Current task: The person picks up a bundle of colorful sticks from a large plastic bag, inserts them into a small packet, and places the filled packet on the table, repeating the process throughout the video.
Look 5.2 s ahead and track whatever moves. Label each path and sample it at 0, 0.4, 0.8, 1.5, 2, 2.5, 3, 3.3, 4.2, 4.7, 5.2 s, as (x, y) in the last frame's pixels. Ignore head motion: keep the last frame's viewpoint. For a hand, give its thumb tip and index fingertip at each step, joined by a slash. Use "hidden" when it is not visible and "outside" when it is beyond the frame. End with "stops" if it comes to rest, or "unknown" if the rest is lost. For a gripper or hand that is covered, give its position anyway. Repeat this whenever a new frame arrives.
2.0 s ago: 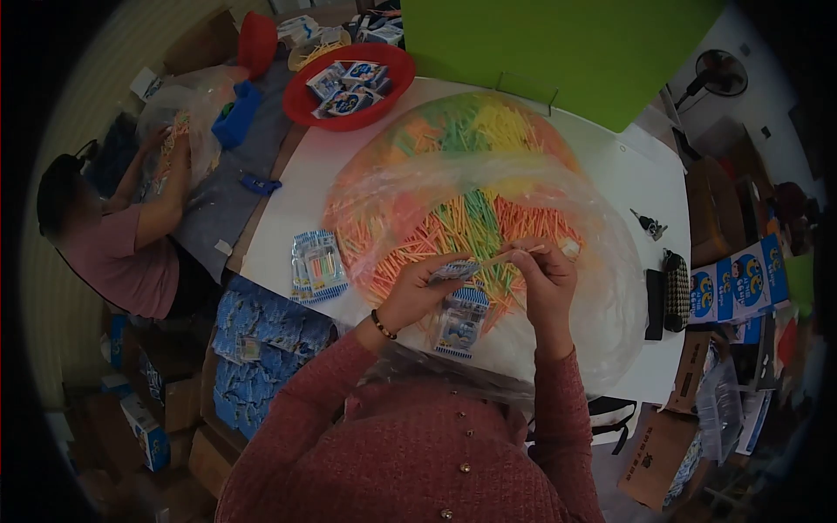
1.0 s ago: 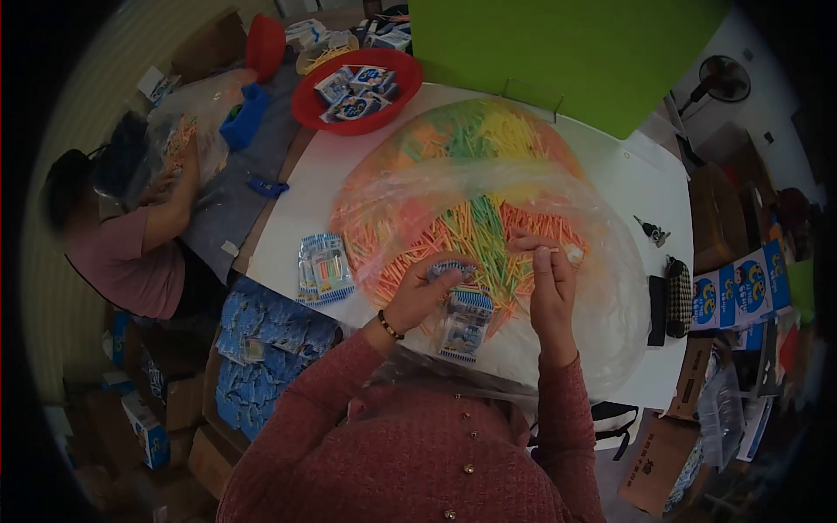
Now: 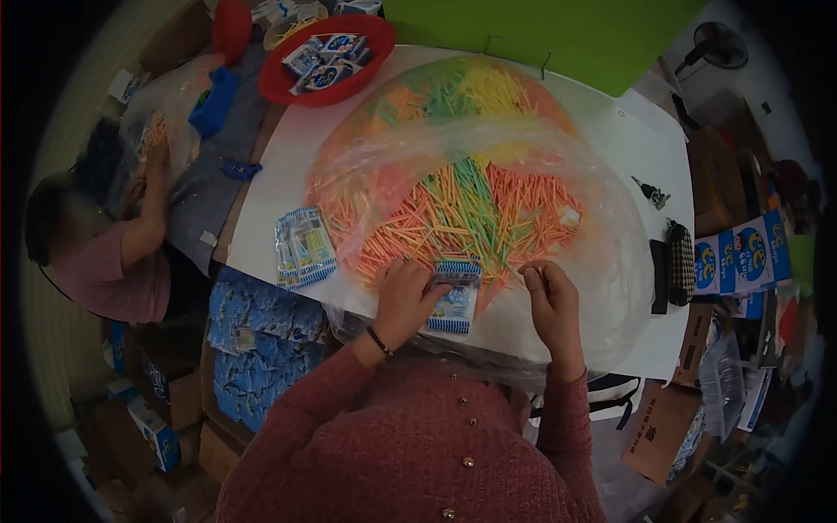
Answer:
small blue-striped packet: (452, 299) (451, 299) (451, 297) (427, 258) (436, 233) (453, 249) (467, 232) (448, 241) (468, 251) (438, 250) (295, 232)
bundle of colorful sticks: hidden hidden (480, 218) (528, 208) (550, 218) (565, 224) (551, 230) (541, 221) (481, 237) hidden hidden
left hand: (448, 295)/(427, 290) (438, 284)/(424, 281) (441, 283)/(428, 278) (424, 252)/(424, 236) (420, 229)/(436, 224) (444, 237)/(455, 238) (453, 231)/(468, 226) (442, 241)/(451, 239) (460, 258)/(470, 243) (436, 262)/(439, 227) (371, 245)/(348, 226)
right hand: (529, 270)/(528, 269) (473, 227)/(490, 213) (473, 227)/(484, 214) (521, 210)/(518, 201) (535, 221)/(529, 213) (572, 217)/(564, 210) (537, 229)/(528, 224) (538, 225)/(530, 221) (475, 256)/(472, 231) (474, 254)/(476, 243) (537, 257)/(538, 252)

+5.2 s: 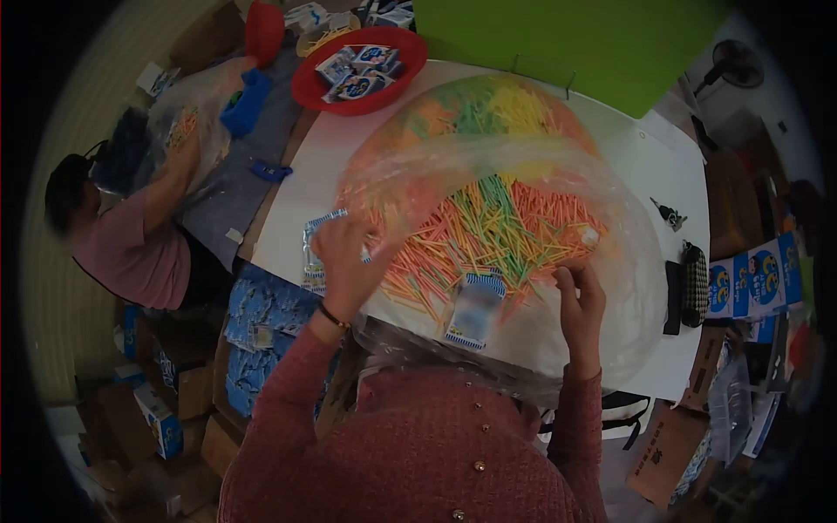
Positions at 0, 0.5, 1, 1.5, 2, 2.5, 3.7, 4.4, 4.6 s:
small blue-striped packet: (473, 314) (474, 312) (472, 286) (473, 262) (469, 253) (466, 257) (479, 250) (483, 264) (482, 265)
bundle of colorful sticks: hidden hidden (553, 240) (570, 235) (564, 237) (536, 262) (571, 245) (528, 254) (526, 260)
left hand: (399, 253)/(378, 233) (465, 305)/(449, 299) (460, 284)/(469, 262) (465, 254)/(472, 244) (468, 242)/(478, 236) (460, 244)/(464, 237) (467, 238)/(477, 238) (479, 287)/(484, 278) (480, 287)/(485, 279)
right hand: (557, 273)/(558, 268) (499, 260)/(513, 242) (541, 251)/(546, 231) (562, 240)/(556, 229) (565, 228)/(555, 223) (540, 276)/(537, 257) (577, 234)/(571, 229) (522, 255)/(511, 252) (517, 259)/(507, 259)

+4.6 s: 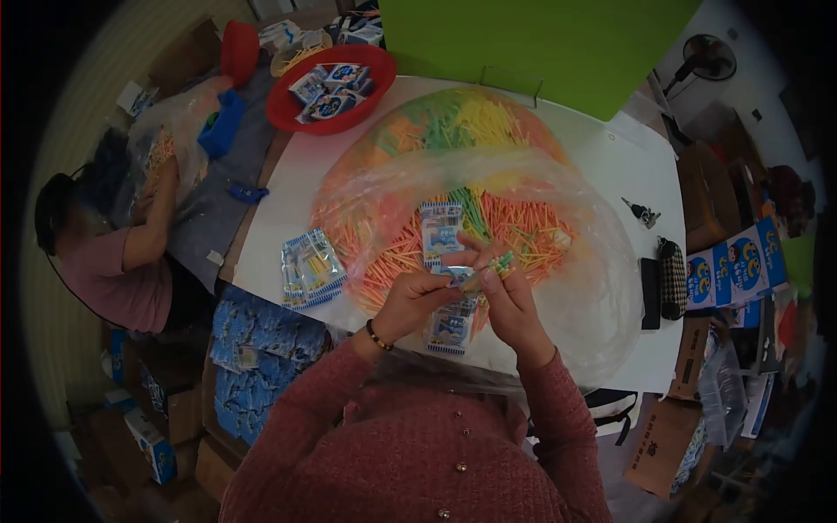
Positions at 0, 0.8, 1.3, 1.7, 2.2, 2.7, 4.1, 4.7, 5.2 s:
small blue-striped packet: (454, 276) (475, 252) (313, 258) stops
small blue-striped packet: (442, 231) (442, 231) (442, 231) (439, 235) (407, 231) (443, 261) (467, 278) (466, 277) (485, 250)
bundle of colorful sticks: (493, 268) (479, 249) hidden hidden hidden hidden hidden hidden hidden
bundle of colorful sticks: hidden hidden hidden hidden hidden (522, 232) (523, 253) (491, 262) (497, 226)
left hand: (453, 297)/(458, 289) (458, 260)/(468, 233) (308, 241)/(301, 221) (432, 252)/(415, 237) (401, 231)/(402, 219) (437, 258)/(449, 248) (459, 283)/(462, 273) (460, 283)/(468, 270) (475, 252)/(485, 227)
right hand: (484, 268)/(475, 268) (496, 261)/(504, 252) (528, 275)/(528, 267) (509, 252)/(512, 248) (468, 227)/(481, 216) (508, 244)/(508, 234) (511, 253)/(494, 250) (479, 266)/(471, 253) (509, 251)/(511, 230)

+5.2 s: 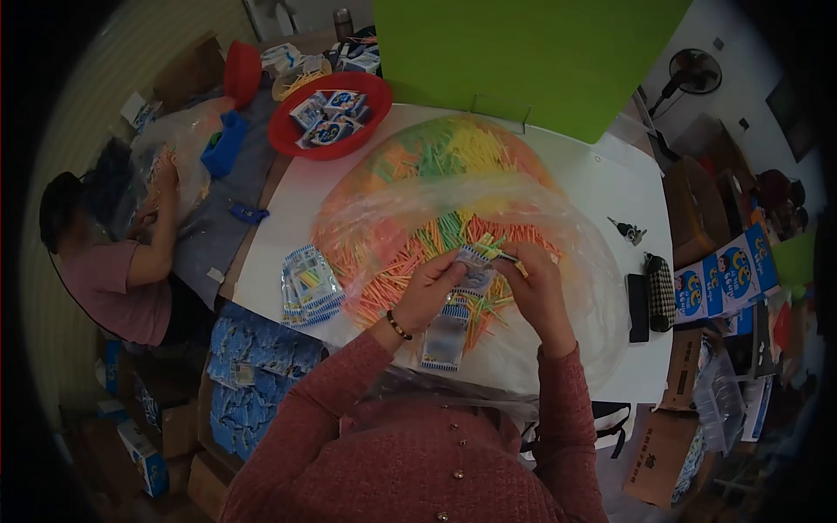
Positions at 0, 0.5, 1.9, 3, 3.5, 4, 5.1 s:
small blue-striped packet: (473, 269) (463, 266) (307, 275) stops
small blue-striped packet: hidden hidden (416, 262) (433, 290) (443, 297) (450, 297) (410, 274)
bundle of colorful sticks: hidden hidden (513, 261) (503, 272) (526, 266) (480, 272) hidden
left hand: (465, 272)/(475, 249) (465, 269)/(469, 249) (414, 263)/(414, 255) (423, 278)/(438, 278) (437, 292)/(445, 292) (445, 301)/(451, 296) (416, 282)/(421, 265)
right hand: (497, 270)/(498, 250) (489, 276)/(489, 256) (492, 271)/(493, 263) (507, 280)/(501, 268) (522, 261)/(514, 257) (472, 276)/(462, 278) (487, 291)/(483, 277)

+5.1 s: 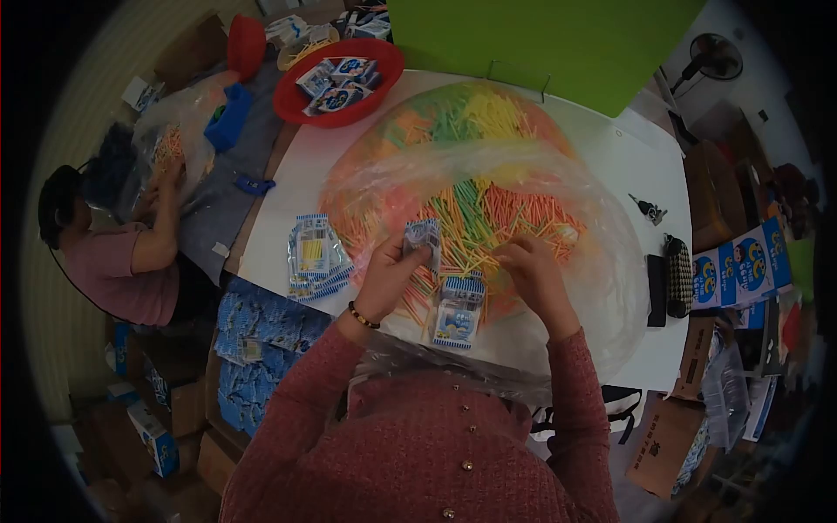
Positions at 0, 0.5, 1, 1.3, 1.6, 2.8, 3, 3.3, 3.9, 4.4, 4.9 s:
small blue-striped packet: (422, 245) (440, 263) (407, 268) (314, 236) (316, 245) stops
small blue-striped packet: (456, 318) (456, 318) (456, 318) (456, 318) (456, 318) (456, 318) (457, 311) (442, 281) (447, 271) (443, 246) (427, 249)
bundle of colorful sticks: hidden hidden hidden hidden hidden (518, 237) (522, 229) (535, 226) (535, 221) (543, 240) (527, 244)
left hand: (429, 253)/(435, 235) (438, 273)/(440, 253) (404, 271)/(400, 248) (325, 237)/(302, 220) (441, 298)/(416, 282) (456, 308)/(438, 301) (449, 301)/(436, 295) (436, 275)/(436, 269) (437, 261)/(451, 250) (429, 247)/(444, 242) (418, 249)/(430, 238)
right hand: (504, 264)/(500, 249) (508, 259)/(504, 249) (491, 271)/(472, 248) (567, 262)/(570, 245) (521, 255)/(527, 247) (509, 248)/(514, 227) (514, 243)/(516, 230) (518, 239)/(523, 232) (514, 236)/(514, 227) (546, 223)/(536, 224) (522, 274)/(521, 250)

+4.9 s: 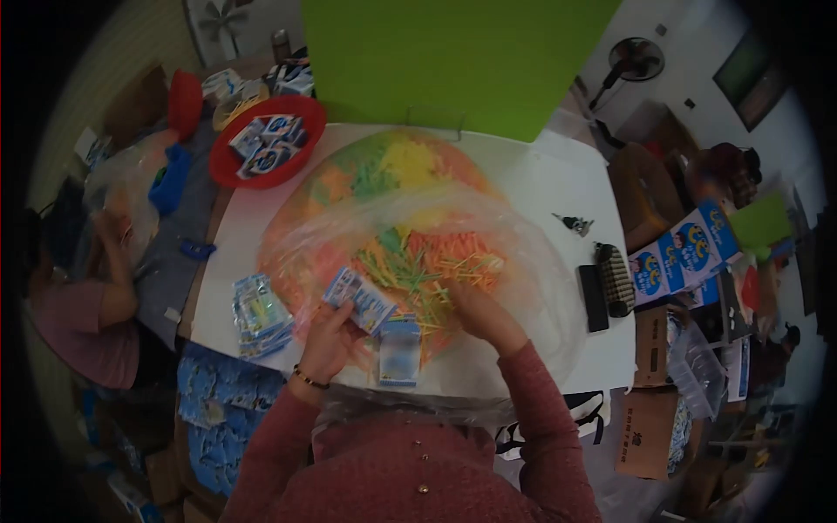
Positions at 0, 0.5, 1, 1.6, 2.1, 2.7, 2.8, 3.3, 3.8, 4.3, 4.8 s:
small blue-striped packet: (358, 299) (366, 303) (372, 284) (392, 317) (392, 316) (398, 298) (395, 301) (337, 322) (266, 295) stops
small blue-striped packet: (399, 356) (399, 356) (399, 356) (399, 356) (399, 356) (399, 356) (399, 356) (399, 356) (399, 356) (396, 358) (379, 337)
bundle of colorful sticks: (452, 280) (473, 261) (452, 281) (447, 288) (410, 305) (399, 278) (400, 278) hidden hidden hidden hidden
left hand: (349, 301)/(359, 288) (354, 303)/(364, 297) (357, 293)/(371, 284) (387, 322)/(387, 318) (389, 329)/(392, 317) (381, 298)/(387, 274) (386, 305)/(388, 273) (323, 308)/(316, 283) (374, 338)/(350, 328) (394, 349)/(373, 344) (373, 331)/(374, 315)
right hand: (452, 308)/(448, 286) (454, 272)/(452, 260) (449, 282)/(442, 276) (447, 283)/(437, 285) (399, 309)/(393, 309) (415, 295)/(420, 277) (417, 293)/(421, 285) (404, 310)/(403, 303) (475, 292)/(478, 290) (428, 286)/(450, 286) (449, 282)/(445, 276)

